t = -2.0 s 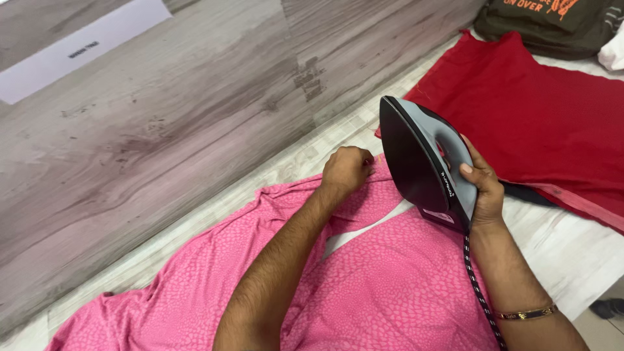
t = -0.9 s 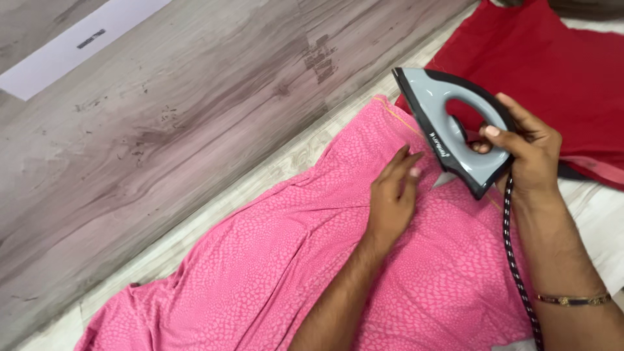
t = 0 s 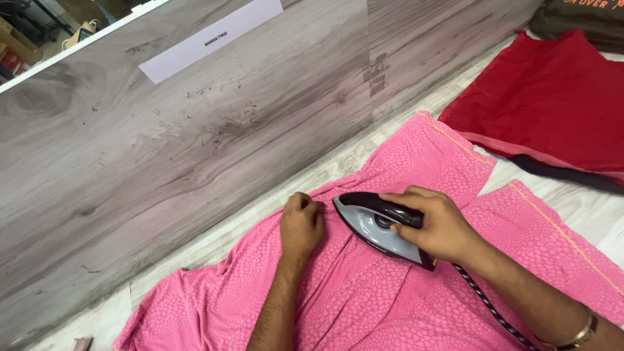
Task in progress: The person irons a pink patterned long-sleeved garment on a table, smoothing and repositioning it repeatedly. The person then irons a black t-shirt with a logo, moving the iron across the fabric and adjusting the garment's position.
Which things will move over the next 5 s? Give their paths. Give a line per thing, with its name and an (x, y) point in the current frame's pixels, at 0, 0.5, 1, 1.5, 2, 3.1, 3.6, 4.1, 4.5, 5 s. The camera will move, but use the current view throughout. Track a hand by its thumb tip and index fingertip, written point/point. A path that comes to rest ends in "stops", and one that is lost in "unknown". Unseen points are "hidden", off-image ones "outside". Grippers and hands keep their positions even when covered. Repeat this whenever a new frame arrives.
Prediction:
grey and black iron: (388, 226) (409, 217) (393, 225) (389, 231) (335, 235) (380, 193) (383, 205) (450, 160) (397, 189) (404, 170)
pink patterned garment: (351, 263) (347, 261) (349, 262) (346, 263) (341, 279) stops
left hand: (319, 212)/(320, 207) (320, 193)/(319, 180) (327, 212)/(327, 199) (319, 181)/(304, 160) (307, 235)/(282, 209) (350, 267)/(307, 221) (334, 251)/(296, 223) (337, 263)/(293, 227) stops
right hand: (395, 230)/(382, 197) (417, 221)/(411, 186) (401, 226)/(391, 194) (395, 233)/(385, 201) (347, 241)/(329, 211) (388, 194)/(374, 166) (387, 203)/(376, 174) (460, 161)/(455, 127) (411, 191)/(397, 162) (415, 174)/(407, 143)

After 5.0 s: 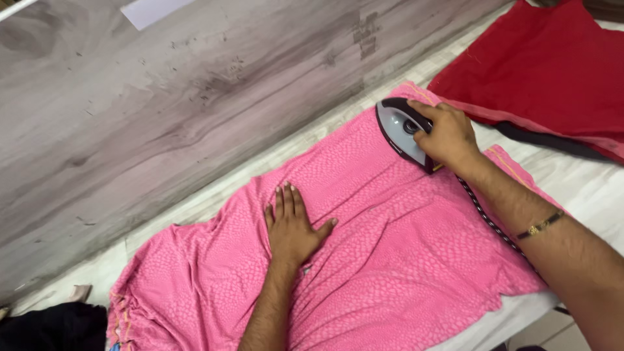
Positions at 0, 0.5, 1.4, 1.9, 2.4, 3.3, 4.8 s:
grey and black iron: (408, 132) (368, 173) (399, 150) (356, 176) (350, 183) (335, 190) (387, 174)
right hand: (418, 136)/(412, 103) (381, 176)/(367, 144) (410, 152)/(402, 118) (371, 177)/(356, 145) (361, 186)/(348, 153) (348, 194)/(333, 163) (398, 177)/(386, 142)

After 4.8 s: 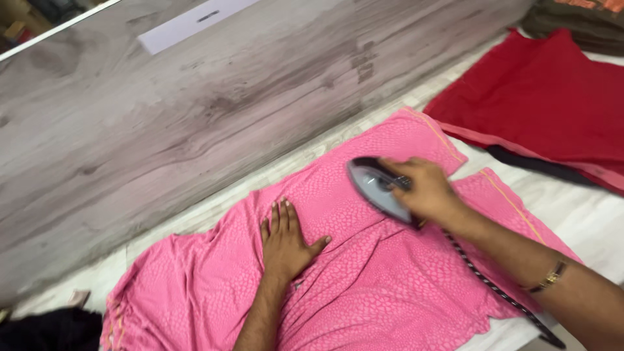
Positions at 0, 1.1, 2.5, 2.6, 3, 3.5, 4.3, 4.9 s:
grey and black iron: (384, 189) (396, 160) (369, 171) (351, 175) (390, 137) (470, 147) (579, 150) (611, 166)
left hand: (328, 240)/(285, 204) (330, 237)/(287, 201) (330, 240)/(285, 204) (328, 241)/(284, 205) (328, 240)/(283, 204) (322, 234)/(284, 201) (488, 287)/(469, 235) (476, 306)/(454, 252)
right hand: (394, 192)/(382, 158) (404, 163)/(402, 132) (371, 169)/(368, 141) (355, 176)/(348, 148) (386, 132)/(394, 106) (490, 152)/(488, 135) (575, 194)/(591, 173) (575, 205)/(604, 193)

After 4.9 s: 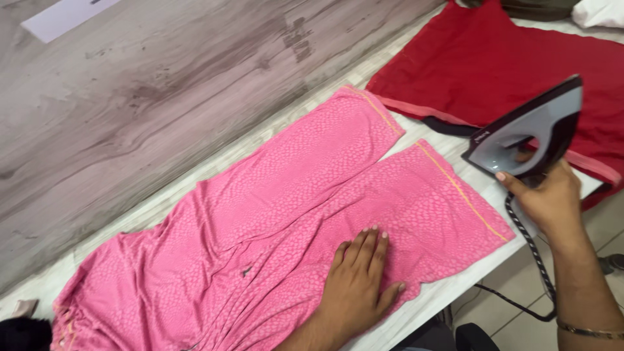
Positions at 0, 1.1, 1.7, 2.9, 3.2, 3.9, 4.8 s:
grey and black iron: (528, 137) hidden hidden hidden (509, 155) stops
pink patterned garment: (278, 239) (278, 239) (253, 264) (232, 202) (314, 82) (576, 35) (387, 100)
left hand: (402, 286)/(381, 234) outside outside (16, 284)/(38, 277) (42, 56)/(53, 47) (373, 61)/(399, 30) (197, 269)/(191, 249)
right hand: (499, 177)/(524, 163) (429, 268)/(420, 250) (411, 221)/(422, 184) (353, 29)/(371, 33) unknown

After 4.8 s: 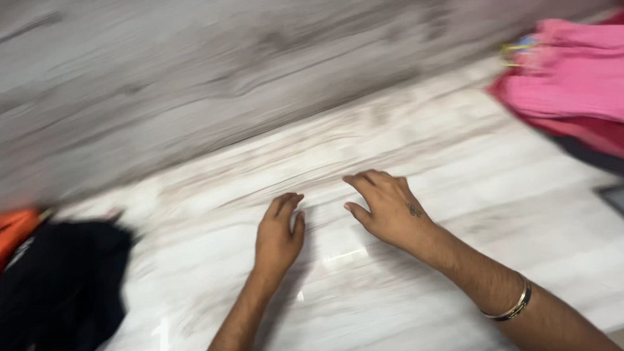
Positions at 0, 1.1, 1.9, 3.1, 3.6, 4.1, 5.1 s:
black polo t-shirt with white logo: (63, 288) (28, 327) (309, 215) (357, 232) (385, 276) (414, 278) (377, 215)
left hand: (301, 215)/(300, 197) (261, 224)/(258, 219) (340, 317)/(325, 275) (180, 269)/(187, 234) outside/(118, 303) (225, 130)/(169, 128) (306, 194)/(275, 171)
right hand: (351, 206)/(350, 176) (295, 234)/(267, 196) (452, 159)/(461, 116) (598, 155)/(571, 167) unknown

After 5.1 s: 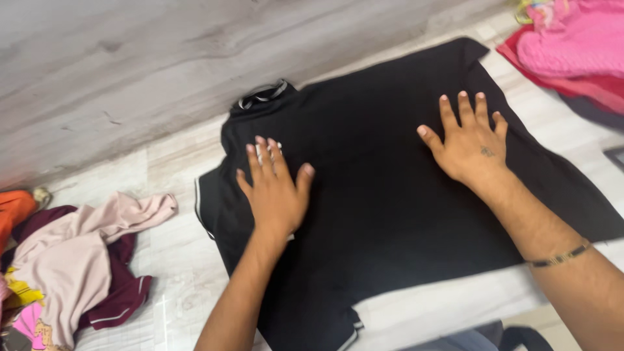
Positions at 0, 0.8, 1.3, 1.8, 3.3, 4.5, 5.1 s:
grey and black iron: (616, 158) (616, 158) (616, 158) (616, 158) (616, 158) hidden (286, 222)
left hand: (309, 171)/(272, 146) (315, 243)/(288, 210) (285, 228)/(252, 200) (312, 244)/(285, 211) (399, 306)/(396, 275) (246, 217)/(248, 199) (209, 219)/(219, 206)
right hand: (424, 132)/(446, 98) (492, 123)/(507, 100) (449, 88)/(464, 59) (407, 154)/(416, 122) outside unknown

